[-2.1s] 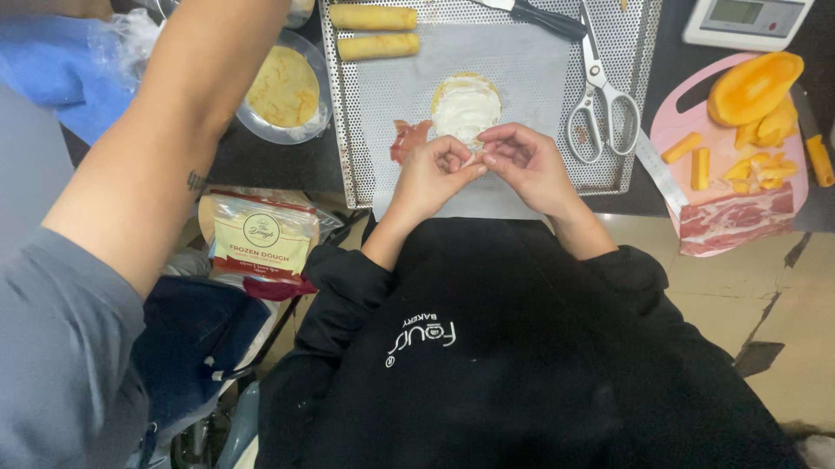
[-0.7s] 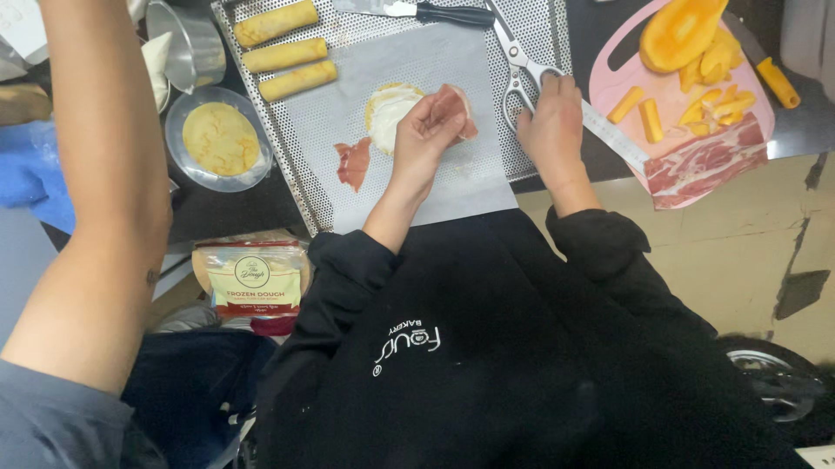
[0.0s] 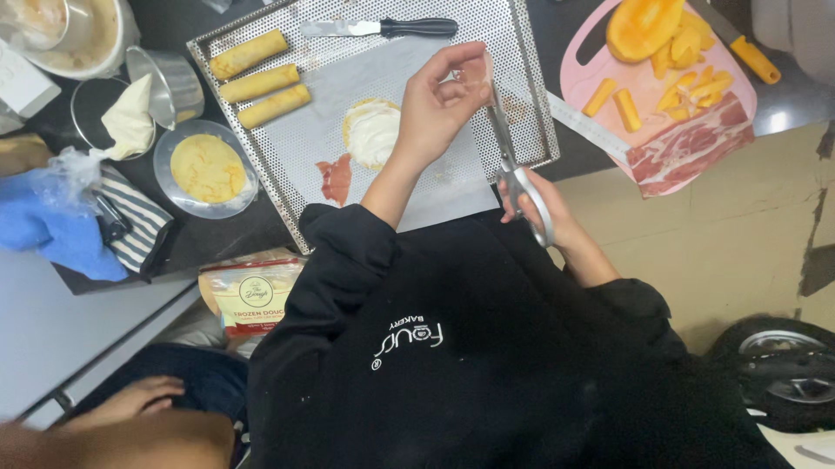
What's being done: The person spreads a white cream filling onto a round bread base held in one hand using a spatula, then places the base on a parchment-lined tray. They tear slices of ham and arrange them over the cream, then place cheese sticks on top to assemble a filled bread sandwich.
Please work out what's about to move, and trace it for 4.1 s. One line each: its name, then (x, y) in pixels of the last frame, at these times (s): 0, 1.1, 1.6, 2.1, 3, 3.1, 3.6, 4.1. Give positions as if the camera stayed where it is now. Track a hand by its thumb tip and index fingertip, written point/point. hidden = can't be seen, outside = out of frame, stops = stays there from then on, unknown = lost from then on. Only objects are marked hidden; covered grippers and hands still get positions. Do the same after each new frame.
silver kitchen scissors: (509, 167) (581, 173) (635, 183) (655, 185) (667, 167) (673, 160) (518, 115) (481, 79)
pale pink ham strip: (474, 78) (590, 91) (650, 111) (663, 133) (612, 134) (589, 150) (403, 186) (372, 183)
left hand: (485, 91)/(479, 47) (586, 123)/(608, 60) (632, 145)/(670, 80) (633, 171)/(687, 99) (613, 149)/(646, 91) (581, 152)/(604, 88) (395, 176)/(371, 133) (386, 204)/(365, 154)
right hand: (521, 194)/(500, 182) (568, 207)/(545, 202) (619, 222)/(577, 209) (630, 213)/(596, 209) (662, 196)/(621, 198) (664, 188)/(626, 192) (526, 148)/(548, 139) (478, 138)/(483, 109)

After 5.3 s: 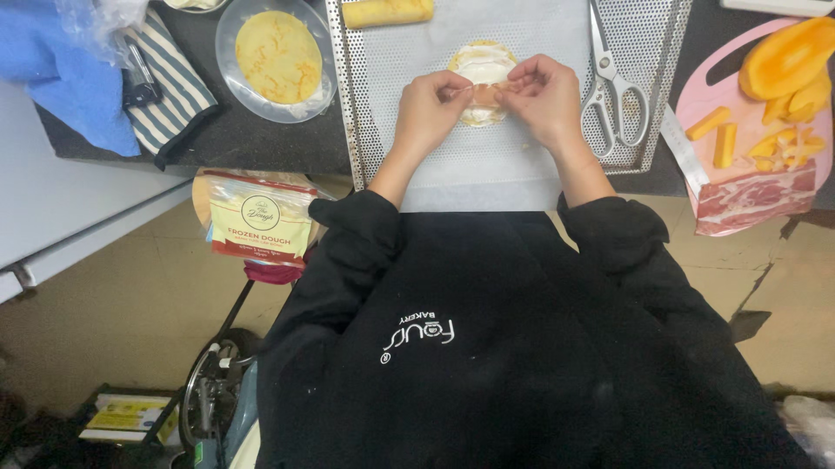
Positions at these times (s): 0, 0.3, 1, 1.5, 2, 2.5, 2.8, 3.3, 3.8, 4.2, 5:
pale pink ham strip: (485, 95) (486, 84) (479, 83) (458, 87) (471, 82) (488, 76) stops
darker red ham slice: hidden hidden hidden (430, 116) (432, 115) (438, 115) (444, 134) (481, 148) (484, 108) (481, 104) (490, 85)
left hand: (472, 90)/(469, 85) (470, 82)/(463, 78) (465, 86)/(445, 80) (421, 114)/(412, 107) (419, 120)/(412, 115) (435, 117)/(428, 111) (437, 124)/(441, 99) (475, 150)/(473, 141) (469, 105)/(463, 101) (464, 100)/(457, 101) (475, 90)/(476, 78)
right hand: (498, 94)/(511, 80) (499, 85)/(519, 68) (497, 87)/(502, 77) (471, 95)/(465, 86) (468, 100)/(459, 89) (444, 127)/(443, 106) (466, 128)/(465, 121) (497, 141)/(497, 134) (507, 106)/(509, 102) (506, 101)/(508, 96) (519, 98)/(511, 89)

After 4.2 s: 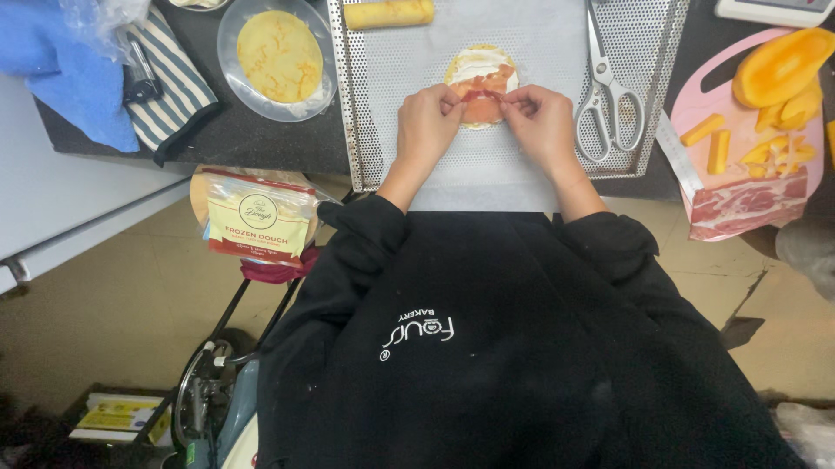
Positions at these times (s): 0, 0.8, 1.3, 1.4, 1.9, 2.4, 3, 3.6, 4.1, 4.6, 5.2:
darker red ham slice: (480, 107) (489, 87) (486, 98) (486, 97) (481, 102) (486, 101) (486, 107) (480, 103) (484, 103) (482, 104) (492, 105)
left hand: (463, 103)/(456, 103) (474, 92)/(476, 81) (476, 96)/(470, 80) (476, 104)/(477, 80) (468, 109)/(470, 93) (465, 110)/(472, 90) (473, 106)/(466, 108) (469, 100)/(458, 101) (460, 99)/(451, 95) (468, 134)/(470, 96) (482, 138)/(487, 95)
right hand: (505, 105)/(506, 100) (517, 102)/(509, 92) (504, 107)/(503, 104) (501, 107)/(505, 102) (494, 115)/(497, 99) (513, 111)/(500, 90) (505, 114)/(506, 109) (499, 97)/(505, 95) (514, 94)/(523, 93) (498, 120)/(492, 88) (600, 119)/(620, 99)

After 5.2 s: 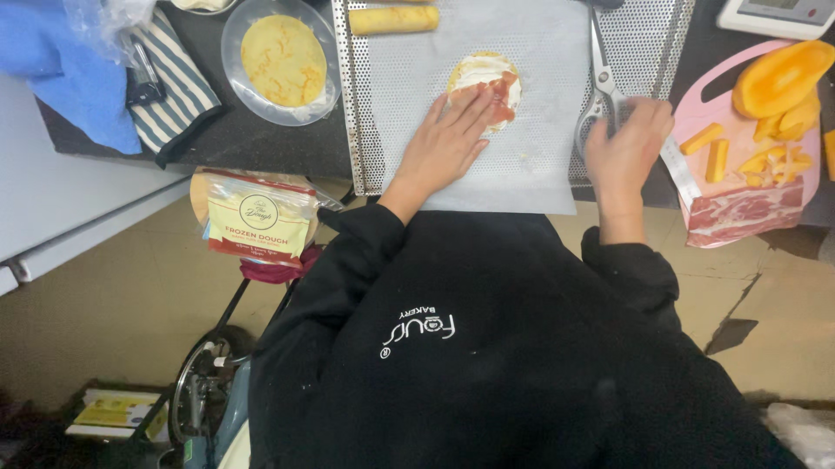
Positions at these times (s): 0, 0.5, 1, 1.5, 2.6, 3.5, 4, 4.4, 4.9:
silver kitchen scissors: (605, 82) (598, 131) (514, 197) (508, 186) (510, 174) (511, 169) (513, 171) stops
left hand: (483, 142)/(489, 100) (472, 110)/(480, 97) (478, 106)/(483, 97) (470, 108)/(478, 99) (499, 116)/(508, 107) (495, 109)/(504, 106) (501, 106)/(501, 103) (495, 112)/(499, 108) (494, 111)/(496, 98)
right hand: (601, 124)/(621, 106) (577, 162)/(596, 167) (496, 222)/(520, 233) (491, 213)/(514, 227) (490, 201)/(518, 216) (489, 199)/(521, 211) (492, 199)/(524, 211) (500, 204)/(531, 202) (505, 206)/(537, 199)

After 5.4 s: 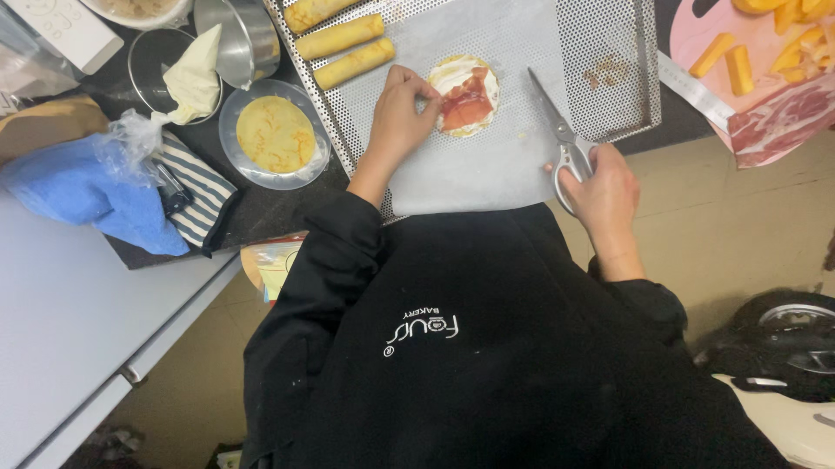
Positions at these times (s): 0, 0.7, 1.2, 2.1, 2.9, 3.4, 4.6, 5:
silver kitchen scissors: (564, 133) (581, 121) (543, 135) (548, 128) (548, 130) (549, 132) (534, 116) (545, 116)
left hand: (439, 99)/(432, 98) (435, 103)/(422, 103) (451, 80)/(454, 74) (468, 75)/(465, 78) (475, 74)/(472, 70) (473, 78)/(474, 74) (483, 71)/(477, 72) (475, 61)/(468, 60)
right hand: (552, 167)/(591, 169) (566, 154)/(606, 159) (534, 170)/(578, 163) (541, 164)/(582, 156) (544, 164)/(583, 156) (543, 166)/(583, 158) (543, 150)/(571, 130) (545, 152)/(585, 136)

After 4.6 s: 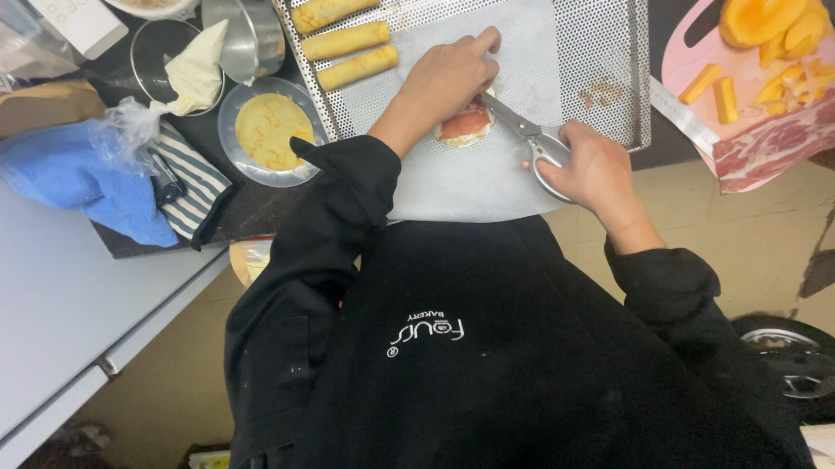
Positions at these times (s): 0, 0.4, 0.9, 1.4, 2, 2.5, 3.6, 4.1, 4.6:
silver kitchen scissors: (530, 130) (541, 131) (586, 110) (609, 91) outside outside stops
left hand: (483, 84)/(477, 85) (476, 73)/(468, 72) (436, 98)/(433, 99) (442, 104)/(432, 93) (437, 102)/(424, 93) (396, 146)/(390, 142) unknown
right hand: (537, 164)/(565, 146) (539, 166)/(578, 153) (573, 146)/(614, 144) (594, 126)/(632, 130) (627, 56)/(652, 43) (596, 37)/(622, 29) outside (764, 34)/(780, 22) (688, 103)/(705, 97)

